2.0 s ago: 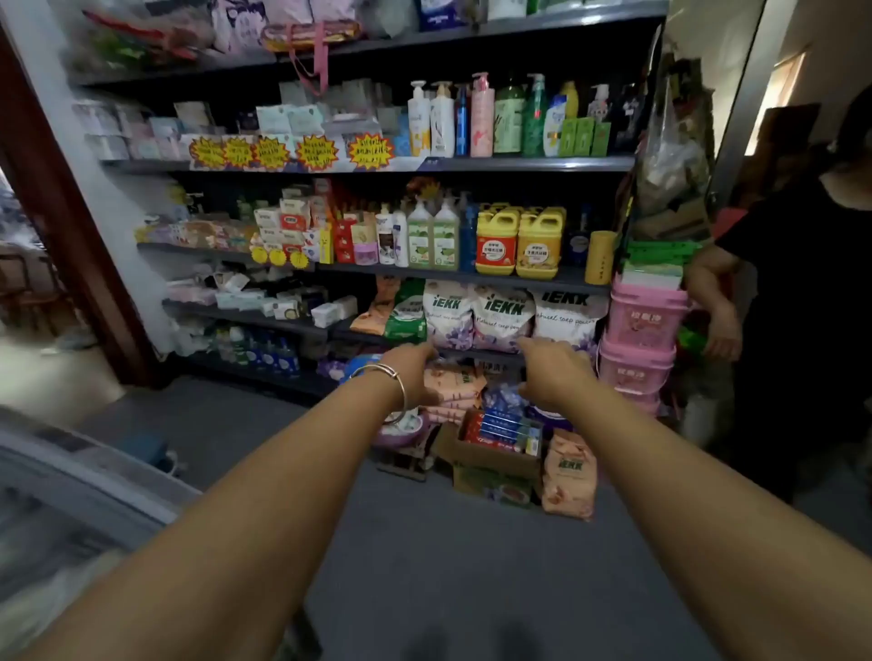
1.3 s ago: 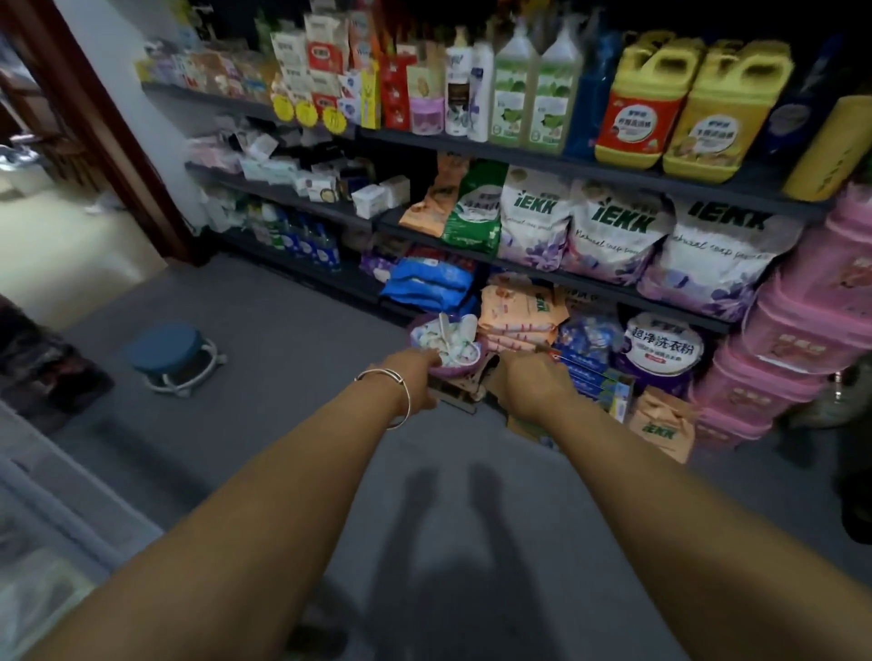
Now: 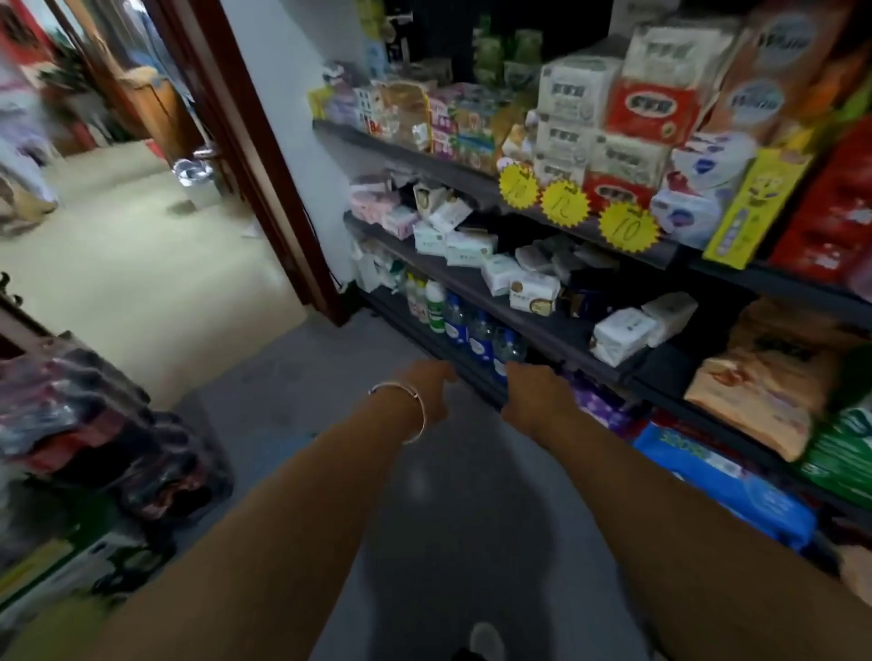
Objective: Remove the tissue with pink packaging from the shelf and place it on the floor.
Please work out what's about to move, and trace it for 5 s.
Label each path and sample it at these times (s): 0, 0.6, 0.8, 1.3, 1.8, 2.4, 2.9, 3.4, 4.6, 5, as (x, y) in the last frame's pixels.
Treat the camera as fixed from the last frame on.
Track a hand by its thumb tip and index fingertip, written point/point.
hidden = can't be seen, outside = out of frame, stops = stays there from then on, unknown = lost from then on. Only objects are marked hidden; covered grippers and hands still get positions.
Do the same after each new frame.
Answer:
pink and mint tissue pack: (399, 221) (399, 221) (399, 221) (399, 221) (399, 221) (395, 223) (392, 243) (406, 272) (402, 300) (404, 332)
pale pink and mint tissue pack: (431, 238) (431, 238) (431, 238) (431, 238) (431, 238) (431, 238) (432, 239) (433, 240) (379, 284) (384, 331)
left hand: (445, 410)/(450, 368) (358, 273)/(373, 254) (361, 256)/(374, 242) (364, 221)/(373, 210) (382, 215)/(387, 205) (383, 209)/(389, 206) (401, 213)/(400, 216) (429, 246)/(426, 219) (369, 285)/(380, 268) (373, 329)/(388, 320)
right hand: (508, 402)/(509, 377) (404, 273)/(410, 264) (399, 261)/(405, 250) (387, 226)/(394, 219) (392, 213)/(406, 212) (389, 212)/(404, 218) (391, 231)/(399, 234) (404, 269)/(418, 260) (401, 299)/(412, 282) (405, 330)/(414, 320)

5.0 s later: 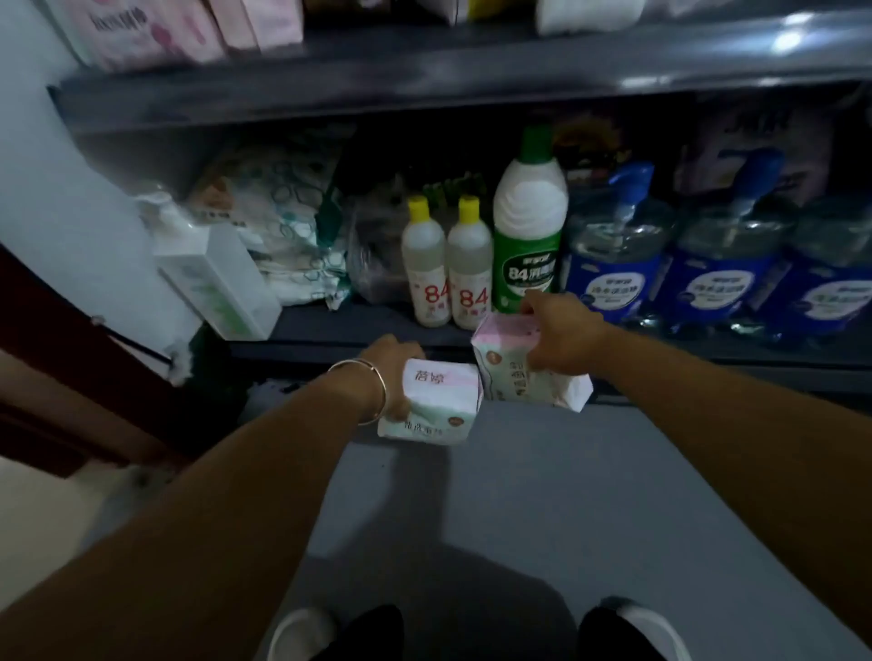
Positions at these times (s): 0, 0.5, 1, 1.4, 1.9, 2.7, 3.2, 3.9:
pink and mint tissue pack: (525, 363) (490, 414) (502, 421) (525, 427) stops
pink tissue pack with 100% print: (143, 30) (143, 30) (143, 30) (143, 30) (143, 30) (153, 14) outside (344, 292)
pink tissue pack: (259, 22) (259, 22) (259, 22) (259, 22) (259, 22) (262, 2) outside (484, 230)
left hand: (405, 417)/(420, 365) (417, 406)/(422, 387) (426, 416)/(433, 375) (437, 364)/(444, 333) (298, 102)/(301, 77) (163, 41)/outside outside (351, 320)/(391, 236)
right hand: (530, 356)/(521, 316) (508, 415)/(492, 384) (510, 414)/(497, 390) (484, 357)/(479, 337) (335, 70)/(347, 34) outside outside (479, 210)/(543, 163)

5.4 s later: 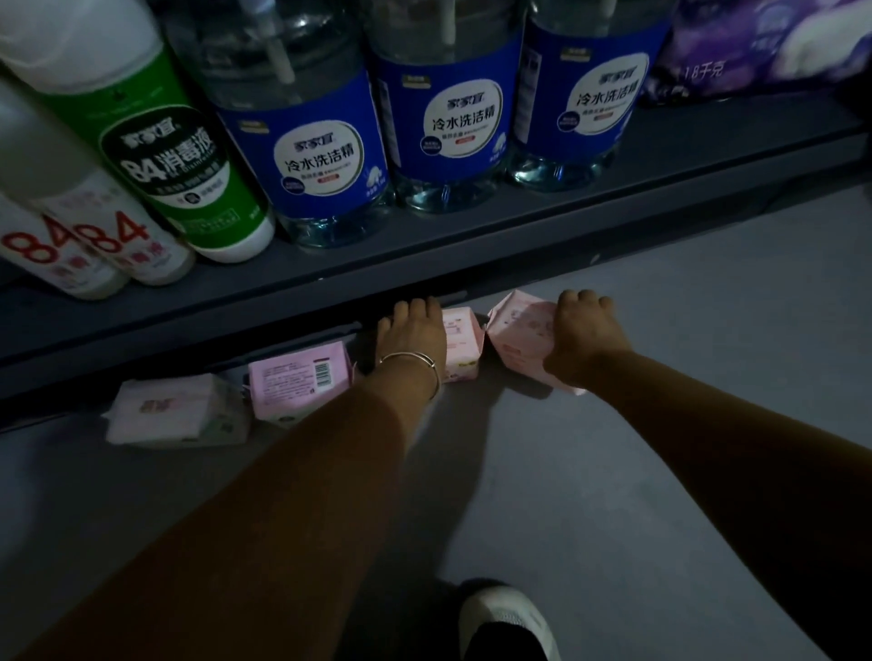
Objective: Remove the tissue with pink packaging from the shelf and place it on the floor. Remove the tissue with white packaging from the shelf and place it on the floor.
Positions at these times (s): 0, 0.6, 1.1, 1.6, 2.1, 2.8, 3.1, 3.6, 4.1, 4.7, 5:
pink tissue pack with 100% print: (450, 343) (432, 331) stops
pink tissue pack: (531, 341) (434, 402) (435, 412) stops
left hand: (439, 364)/(430, 294) (381, 362)/(395, 314) (332, 350)/(354, 306) outside unknown
right hand: (551, 356)/(561, 300) (464, 407)/(441, 344) (427, 380)/(411, 332) outside unknown

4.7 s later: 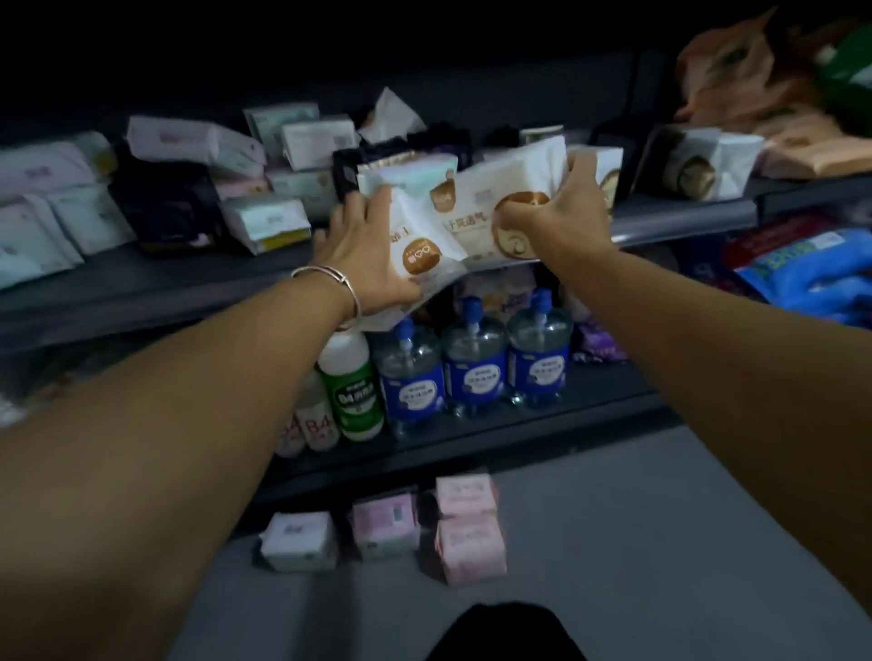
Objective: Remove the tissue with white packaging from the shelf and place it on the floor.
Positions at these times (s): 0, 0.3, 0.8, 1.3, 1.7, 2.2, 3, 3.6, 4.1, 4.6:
white tissue pack with brown emblem: (501, 202) (557, 365) (641, 476) (622, 493) (593, 495) (576, 506) stops
white tissue pack with brown emblem: (409, 256) (480, 390) (563, 460) (550, 467) (554, 468) (565, 459) stops
white tissue pack with brown emblem: (599, 174) (599, 174) (599, 174) (599, 174) (599, 174) (599, 174) (599, 174) (573, 194) (620, 167) (781, 202)
left hand: (419, 293)/(392, 193) (495, 416)/(466, 334) (583, 488)/(560, 422) (554, 485)/(567, 443) (550, 476)/(558, 460) (549, 448)/(560, 434) (524, 203)/(527, 165) (497, 215)/(515, 167) (588, 191)/(585, 128) (763, 134)/(763, 96)
right hand: (487, 210)/(542, 179) (555, 366)/(587, 297) (641, 496)/(646, 451) (636, 519)/(628, 479) (599, 518)/(588, 480) (586, 475)/(572, 445) (584, 204)/(590, 160) (586, 205)/(559, 140) (629, 166)/(621, 121) (789, 205)/(794, 161)

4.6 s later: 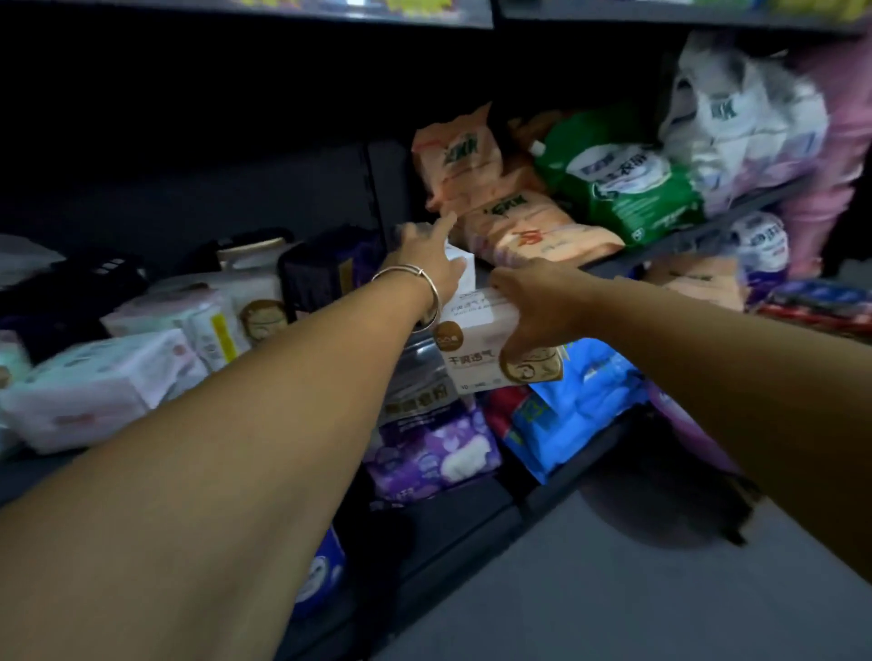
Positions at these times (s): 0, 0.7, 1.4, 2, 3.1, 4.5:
white tissue pack with brown emblem: (496, 341) (493, 356) (414, 638) outside outside hidden
white tissue pack with brown emblem: (450, 270) (429, 271) (344, 463) outside outside hidden
left hand: (459, 260)/(452, 213) (450, 275)/(402, 229) (334, 507)/(312, 397) outside/(319, 644) outside/(319, 660) (414, 296)/(406, 261)
right hand: (495, 355)/(494, 293) (504, 372)/(480, 317) (451, 617)/(408, 521) outside outside (418, 278)/(445, 236)

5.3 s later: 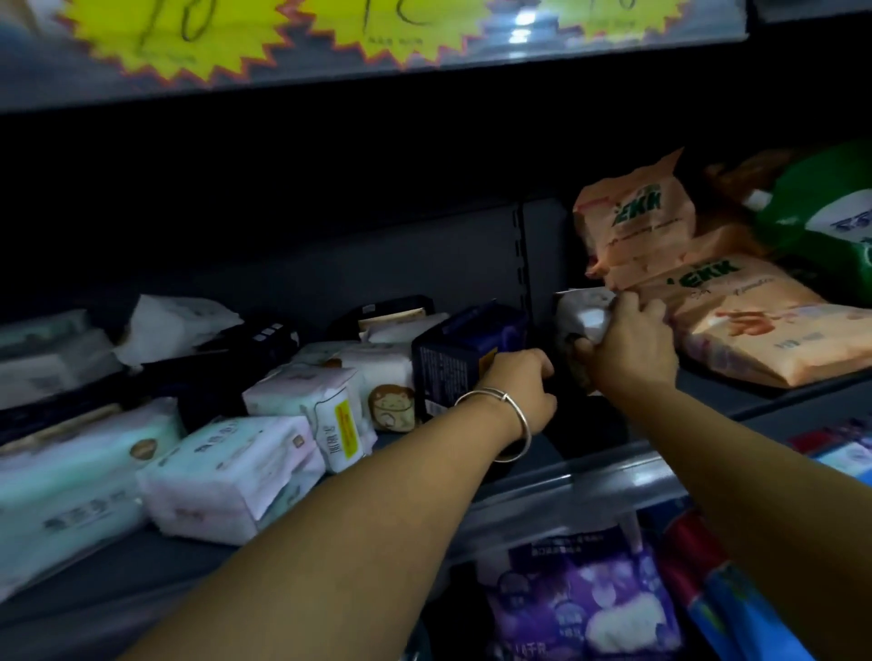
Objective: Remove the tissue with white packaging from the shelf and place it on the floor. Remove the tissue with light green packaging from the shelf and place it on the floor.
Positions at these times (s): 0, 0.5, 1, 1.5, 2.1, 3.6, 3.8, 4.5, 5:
white tissue pack with brown emblem: (589, 327) (521, 269) (495, 286) (503, 285) hidden outside outside outside hidden
white tissue pack with brown emblem: (381, 386) (386, 387) (399, 379) (357, 298) (247, 450) outside outside outside outside
left hand: (548, 393)/(546, 368) (403, 364)/(412, 316) (403, 390)/(412, 333) (366, 313)/(374, 262) (315, 535)/(266, 341) outside outside outside outside
right hand: (581, 339)/(618, 306) (541, 308)/(583, 265) (526, 320)/(563, 275) (542, 321)/(579, 276) (525, 614)/(625, 536) outside outside outside outside

